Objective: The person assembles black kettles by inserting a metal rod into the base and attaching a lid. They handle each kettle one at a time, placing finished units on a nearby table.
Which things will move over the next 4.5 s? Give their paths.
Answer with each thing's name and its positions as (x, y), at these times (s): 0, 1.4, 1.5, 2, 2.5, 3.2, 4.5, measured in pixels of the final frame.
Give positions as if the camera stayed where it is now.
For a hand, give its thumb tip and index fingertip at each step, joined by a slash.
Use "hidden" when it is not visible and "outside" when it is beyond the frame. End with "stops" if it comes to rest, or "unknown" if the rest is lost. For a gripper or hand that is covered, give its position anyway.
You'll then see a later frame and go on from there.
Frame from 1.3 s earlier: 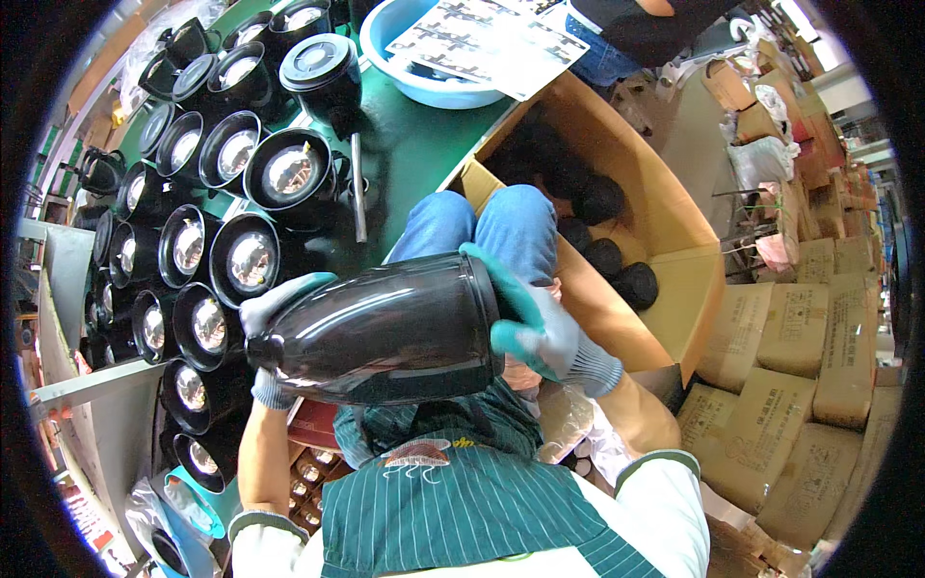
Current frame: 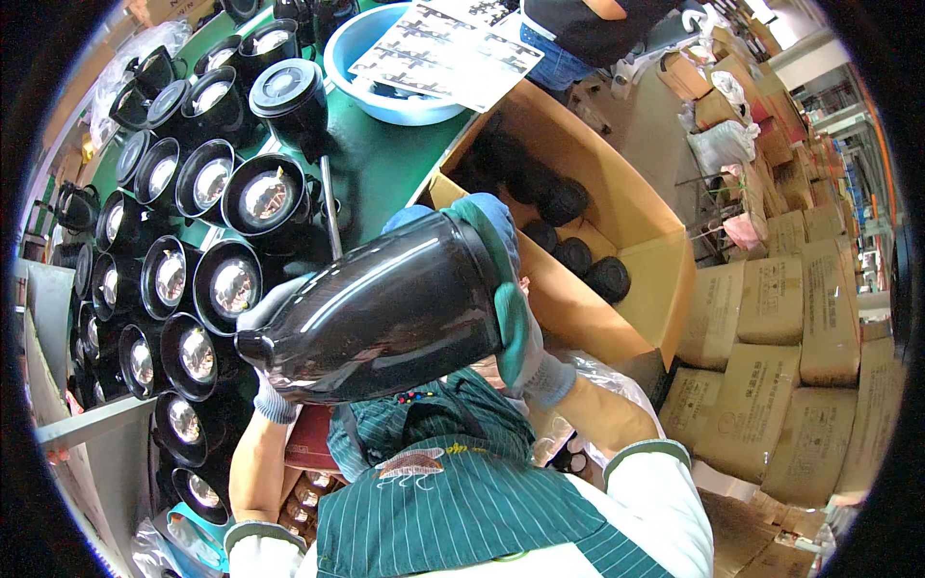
glossy black kettle body: (376, 314) (396, 318) (377, 315) (386, 361) (441, 360) (426, 349) (402, 364)
round black base cap: (483, 277) (489, 286) (490, 287) (480, 359) (543, 331) (532, 337) hidden
left hand: (320, 310)/(310, 284) (337, 297)/(331, 260) (341, 293)/(339, 257) (357, 316)/(350, 291) (361, 333)/(351, 298) (355, 312)/(358, 284) (334, 357)/(332, 318)
right hand: (504, 297)/(465, 240) (483, 312)/(482, 225) (476, 332)/(496, 221) (461, 448)/(508, 290) (550, 370)/(551, 271) (555, 356)/(536, 273) (500, 318)/(482, 271)

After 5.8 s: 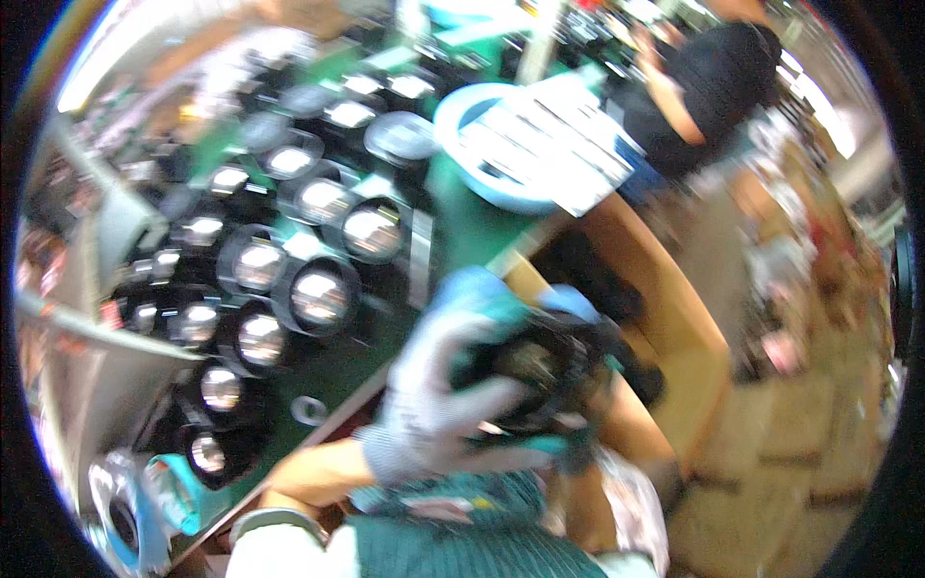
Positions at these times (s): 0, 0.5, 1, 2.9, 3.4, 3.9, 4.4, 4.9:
glossy black kettle body: (538, 373) (528, 371) (516, 355) (540, 368) (513, 359) (473, 358) (493, 368) (503, 390)
round black base cap: hidden hidden hidden hidden (567, 352) (513, 307) (545, 314) (562, 337)
left hand: (535, 461)/(523, 386) (455, 378)/(451, 299) (446, 337)/(445, 278) (456, 337)/(445, 285) (465, 315)/(474, 285) (413, 329)/(445, 325) (447, 350)/(494, 355) (445, 361)/(490, 373)
right hand: (600, 344)/(562, 315) (597, 343)/(565, 313) (593, 359)/(575, 319) (632, 404)/(652, 346) (557, 386)/(613, 328) (524, 433)/(602, 328) (534, 405)/(608, 317) (550, 394)/(602, 334)

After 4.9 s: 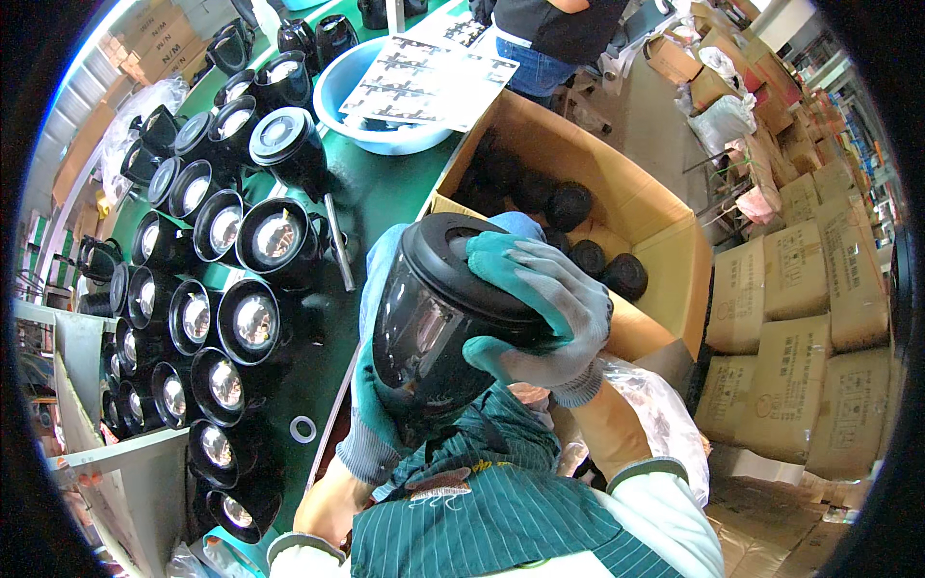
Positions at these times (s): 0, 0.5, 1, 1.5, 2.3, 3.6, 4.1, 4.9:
glossy black kettle body: (434, 350) (435, 333) (424, 335) (425, 338) (432, 343) (427, 317) (437, 333) (419, 320)
round black base cap: (474, 269) (472, 261) (467, 276) (471, 287) hidden (512, 301) (542, 328) (530, 346)
left hand: (377, 339)/(431, 330) (365, 331)/(414, 315) (376, 339)/(389, 320) (378, 327)/(403, 314) (339, 421)/(315, 341) (341, 312)/(365, 295) (339, 323)/(364, 298) (304, 369)/(300, 305)
right hand: (465, 345)/(492, 259) (498, 345)/(491, 248) (504, 259)/(476, 196) (542, 241)/(523, 167) (525, 297)/(502, 268) (537, 339)/(527, 253) (473, 393)/(492, 264) (552, 231)/(486, 218)

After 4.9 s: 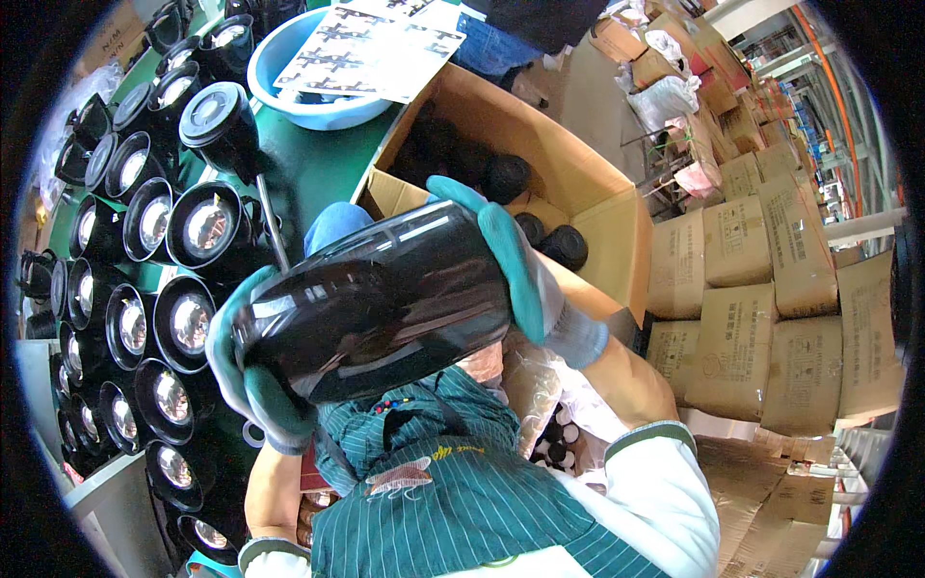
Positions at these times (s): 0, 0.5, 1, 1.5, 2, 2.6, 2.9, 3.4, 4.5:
glossy black kettle body: (373, 303) (384, 333) (374, 301) (365, 278) (396, 324) (402, 376) (403, 384) (404, 383) (408, 357)
round black base cap: (493, 322) (485, 334) (494, 289) (478, 272) (414, 230) (397, 319) (397, 327) (388, 328) (410, 294)
left hand: (252, 373)/(239, 298) (299, 297)/(324, 283) (225, 307)/(242, 267) (254, 262)/(278, 242) (412, 363)/(418, 328) (408, 369)/(387, 283) (412, 351)/(394, 298) (388, 356)/(365, 321) (298, 254)/(267, 250)
right hand: (516, 200)/(438, 188) (515, 386)/(442, 254) (469, 378)/(460, 229) (481, 375)/(498, 201) (454, 346)/(457, 196) (409, 343)/(398, 286) (416, 296)/(414, 296) (447, 284)/(417, 288) (439, 214)/(393, 238)

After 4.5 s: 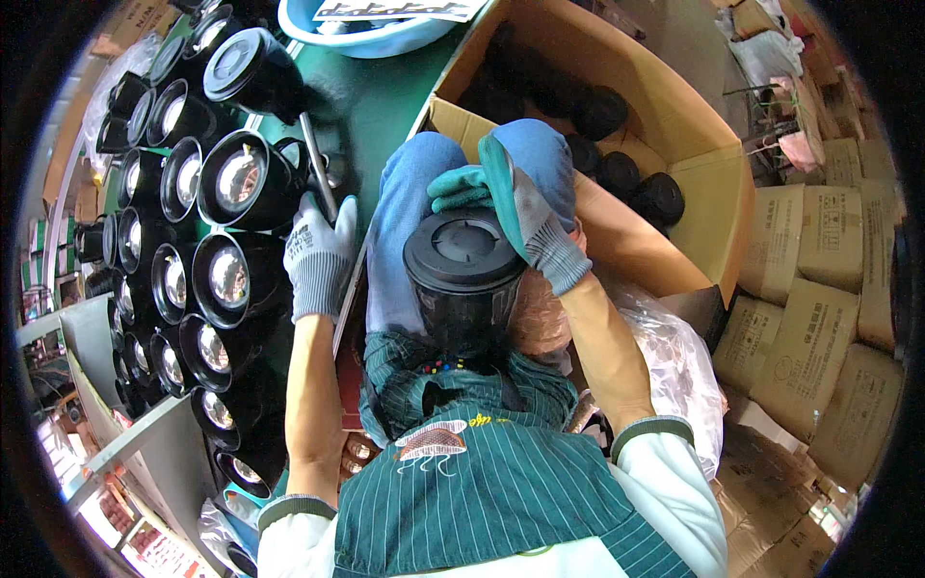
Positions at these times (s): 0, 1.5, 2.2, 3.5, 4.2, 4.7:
glossy black kettle body: (465, 311) (438, 366) (438, 366) (454, 341) (443, 333) (451, 304)
round black base cap: (465, 249) (435, 318) (435, 318) (436, 277) (437, 270) (399, 206)
metal T-handle wrench: (318, 168) (420, 265) (432, 253) (345, 158) stops
left hand: (344, 198)/(312, 195) (367, 274)/(376, 226) (520, 210)/(526, 202) (357, 256)/(361, 207) (428, 332)/(403, 230) (350, 226)/(355, 215)
right hand: (502, 155)/(450, 181) (542, 198)/(507, 256) (445, 430)/(447, 399) (504, 226)/(461, 202) (484, 206)/(474, 190) (464, 297)/(460, 203)

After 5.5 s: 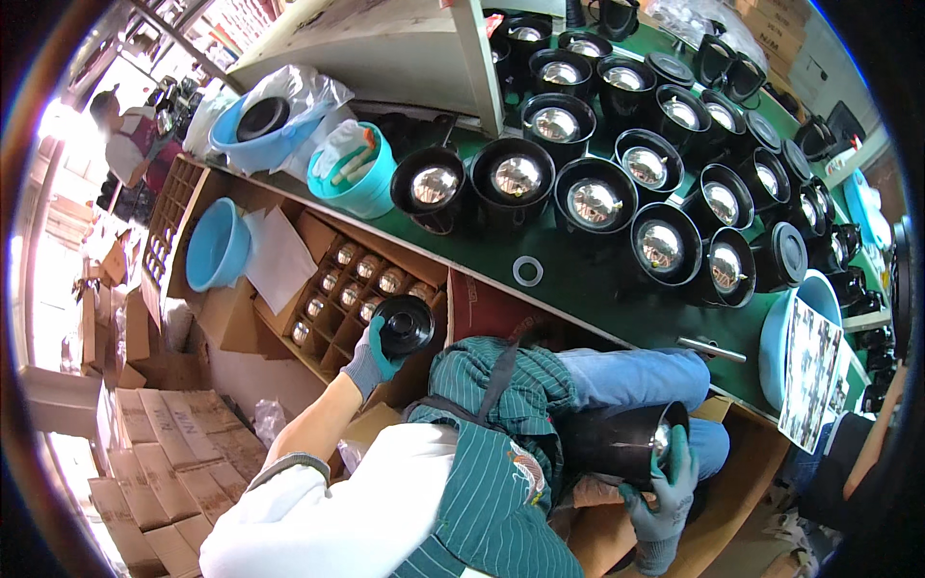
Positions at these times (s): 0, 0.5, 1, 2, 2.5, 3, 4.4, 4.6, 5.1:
glossy black kettle body: (622, 442) (689, 419) (532, 102) (479, 129) (478, 122) (478, 122) (478, 122) (478, 122) (449, 90)
round black base cap: (403, 325) (460, 319) (505, 297) (499, 313) (495, 307) (531, 310) hidden hidden hidden
left hand: (390, 313)/(407, 308) (441, 298)/(456, 300) (482, 274)/(487, 275) (479, 284)/(483, 279) (472, 277)/(476, 272) (515, 274)/(530, 270) (493, 95)/(484, 81) (441, 95)/(427, 91) (406, 68)/(398, 59)
right hand: (621, 487)/(646, 452) (683, 487)/(735, 441) (522, 168)/(523, 138) (457, 156)/(463, 136) (472, 148)/(483, 123) (574, 313)/(592, 283) (722, 496)/(714, 491) (721, 503)/(720, 500) (749, 437)/(766, 421)

